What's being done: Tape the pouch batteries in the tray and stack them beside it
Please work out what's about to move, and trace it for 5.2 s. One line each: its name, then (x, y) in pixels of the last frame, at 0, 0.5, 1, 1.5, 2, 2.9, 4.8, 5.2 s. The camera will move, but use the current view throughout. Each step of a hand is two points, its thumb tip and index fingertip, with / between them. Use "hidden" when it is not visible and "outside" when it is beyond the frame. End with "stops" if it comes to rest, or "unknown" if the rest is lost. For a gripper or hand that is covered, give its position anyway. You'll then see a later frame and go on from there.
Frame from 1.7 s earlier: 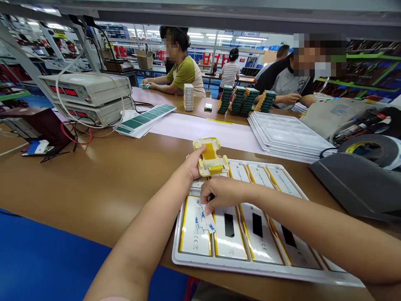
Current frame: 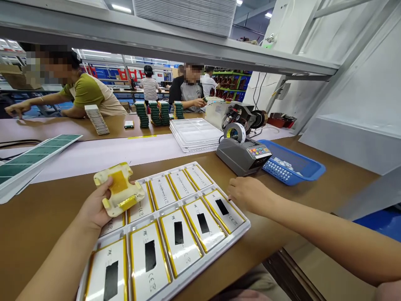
cream and yellow plastic jig: (119, 189) (117, 189) (112, 200) (115, 212) (107, 209) (113, 212) (59, 207) (59, 214)
thin black tweezers: hidden hidden hidden (194, 171) hidden hidden (197, 189) (204, 192)
pouch battery with black tape: (224, 210) (223, 210) (141, 179) (113, 190) (102, 188) (108, 190) hidden hidden
left hand: (116, 180)/(127, 175) (113, 180)/(126, 177) (97, 183)/(128, 179) (84, 182)/(119, 177) (78, 183)/(95, 171) (76, 184)/(109, 176) (74, 209)/(50, 198) (73, 212)/(57, 212)
right hand: (230, 194)/(234, 198) (224, 202)/(229, 205) (141, 177)/(147, 180) (195, 167)/(199, 169) (203, 166)/(201, 168) (192, 170)/(194, 173) (194, 187)/(195, 191) (203, 191)/(204, 194)

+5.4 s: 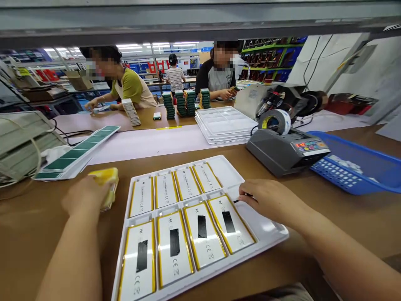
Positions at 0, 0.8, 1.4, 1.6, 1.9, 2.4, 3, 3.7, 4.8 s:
cream and yellow plastic jig: (105, 184) (142, 180) (144, 203) (143, 199) (143, 195) (142, 197) (141, 203) (105, 196) (102, 192)
thin black tweezers: (243, 197) hidden hidden (183, 168) (212, 169) hidden hidden (201, 192) (208, 192)
pouch battery with black tape: (230, 223) (230, 218) (142, 183) (139, 180) (138, 178) (136, 180) hidden hidden hidden
yellow-edged silver pouch battery: (207, 176) (207, 176) (207, 176) (207, 176) (207, 176) (205, 178) (136, 180) (96, 182) hidden
left hand: (112, 182)/(98, 181) (123, 167)/(148, 165) (120, 170)/(145, 167) (110, 170)/(144, 166) (109, 169)/(140, 163) (110, 170)/(140, 165) (106, 173)/(136, 164) (97, 183)/(100, 166) (117, 191)/(99, 189)
right hand: (241, 194)/(244, 199) (223, 203)/(235, 207) (143, 175)/(151, 178) (183, 163)/(187, 168) (215, 165)/(218, 169) (204, 167)/(211, 174) (134, 176)/(138, 177) (199, 186)/(203, 191) (206, 189)/(207, 192)

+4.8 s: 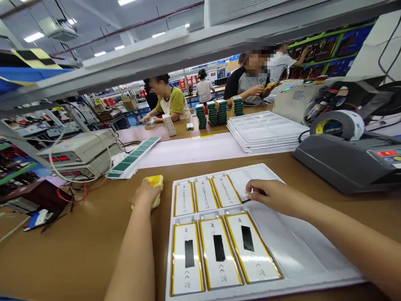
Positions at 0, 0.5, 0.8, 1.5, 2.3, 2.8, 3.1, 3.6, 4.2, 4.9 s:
cream and yellow plastic jig: (154, 186) (152, 173) (172, 173) (181, 182) (182, 191) (185, 191) (185, 193) (183, 197) (171, 192) (151, 183)
thin black tweezers: (252, 197) (262, 219) (256, 226) (239, 197) (224, 174) (231, 182) (232, 183) (234, 184) (235, 186) (238, 187)
pouch battery with black tape: (251, 246) (251, 246) (251, 246) (246, 225) (177, 175) (179, 176) (179, 178) hidden hidden hidden
yellow-edged silver pouch battery: (226, 190) (226, 190) (226, 190) (226, 190) (226, 190) (226, 190) (222, 187) (177, 179) (166, 180) hidden
left hand: (164, 187)/(151, 184) (160, 174)/(148, 169) (168, 166)/(176, 163) (172, 171)/(186, 169) (159, 170)/(179, 162) (162, 170)/(180, 165) (161, 170)/(181, 167) (158, 172)/(178, 164) (167, 178)/(170, 166) (159, 188)/(148, 179)
right hand: (249, 194)/(250, 197) (273, 215)/(270, 220) (277, 226)/(264, 228) (239, 215)/(253, 220) (227, 170)/(229, 172) (232, 180)/(236, 183) (224, 181)/(230, 183) (179, 177)/(186, 176) (236, 180)/(238, 187) (236, 183)/(237, 187)

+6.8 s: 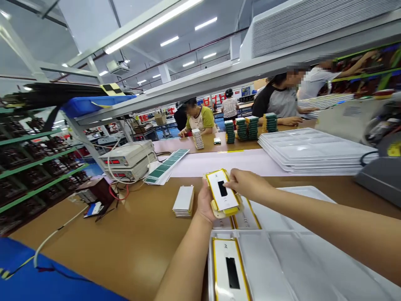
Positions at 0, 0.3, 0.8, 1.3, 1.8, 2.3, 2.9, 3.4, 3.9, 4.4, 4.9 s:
cream and yellow plastic jig: (222, 207) (224, 202) (217, 200) (215, 199) (222, 202) (210, 198) (188, 176) (188, 185) (188, 179) (210, 188) (221, 184)
thin black tweezers: (254, 202) (246, 190) (254, 205) (264, 205) (275, 205) (286, 205) (290, 206) (290, 206) (290, 207) (291, 207) (310, 206)
pouch battery with black tape: (222, 190) (217, 187) (213, 187) (211, 184) hidden hidden hidden hidden hidden hidden hidden
yellow-edged silver pouch battery: (246, 216) (246, 216) (246, 216) (246, 178) (215, 185) (205, 183) hidden hidden hidden (185, 192) (185, 192)
left hand: (206, 178)/(225, 176) (200, 178)/(220, 176) (198, 178)/(214, 178) (195, 177)/(210, 175) (197, 177)/(217, 172) (209, 185)/(208, 171) (195, 171)/(192, 168) (194, 193)/(185, 183) (194, 181)/(183, 177) (209, 180)/(211, 182) (218, 178)/(222, 179)
right hand: (226, 183)/(232, 184) (247, 182)/(249, 182) (260, 202)/(258, 202) (247, 177)/(252, 182) (231, 182)/(240, 185) (286, 204)/(287, 210) (290, 202)/(292, 209) (291, 202)/(295, 210) (290, 202)/(295, 211) (290, 208)/(288, 208) (307, 208)/(304, 207)

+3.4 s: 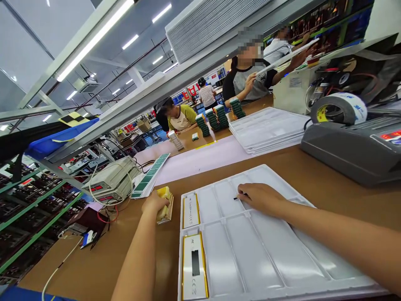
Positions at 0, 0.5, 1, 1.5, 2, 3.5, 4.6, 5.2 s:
cream and yellow plastic jig: (164, 197) (159, 194) (177, 197) (185, 192) (200, 193) (192, 194) (189, 204) (199, 214)
thin black tweezers: (241, 196) (241, 198) (241, 197) (255, 193) (270, 195) hidden hidden hidden
pouch battery with black tape: (194, 266) (194, 266) (194, 266) (194, 266) (194, 266) (210, 204) (188, 192) hidden
yellow-edged silver pouch battery: (190, 210) (190, 210) (190, 210) (190, 210) (190, 210) (190, 210) (190, 210) (191, 195)
left hand: (169, 203)/(161, 196) (163, 195)/(155, 192) (174, 192)/(179, 191) (181, 187)/(186, 186) (195, 188)/(201, 189) (187, 191)/(194, 186) (168, 191)/(183, 186) (173, 193)/(189, 184)
right hand: (240, 194)/(245, 199) (240, 194)/(246, 199) (238, 200)/(240, 198) (251, 196)/(253, 194) (262, 199)/(265, 199) (211, 199)/(220, 201) (217, 196)/(226, 199) (190, 187)/(194, 189)

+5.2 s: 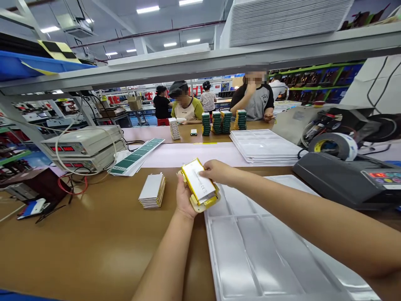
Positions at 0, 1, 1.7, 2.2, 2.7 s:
cream and yellow plastic jig: (204, 201) (190, 187) (152, 178) (157, 171) (207, 177)
thin black tweezers: hidden (264, 194) (265, 192) (265, 193) (297, 184)
yellow-edged silver pouch battery: (199, 180) (194, 172) hidden hidden (155, 176)
left hand: (180, 172)/(199, 168) (185, 169)/(187, 161) (162, 180)/(149, 167) (167, 171)/(155, 164) (208, 170)/(205, 167)
right hand: (200, 172)/(202, 175) (263, 192)/(262, 195) (265, 193)/(263, 194) (266, 193)/(263, 193) (298, 186)/(290, 183)

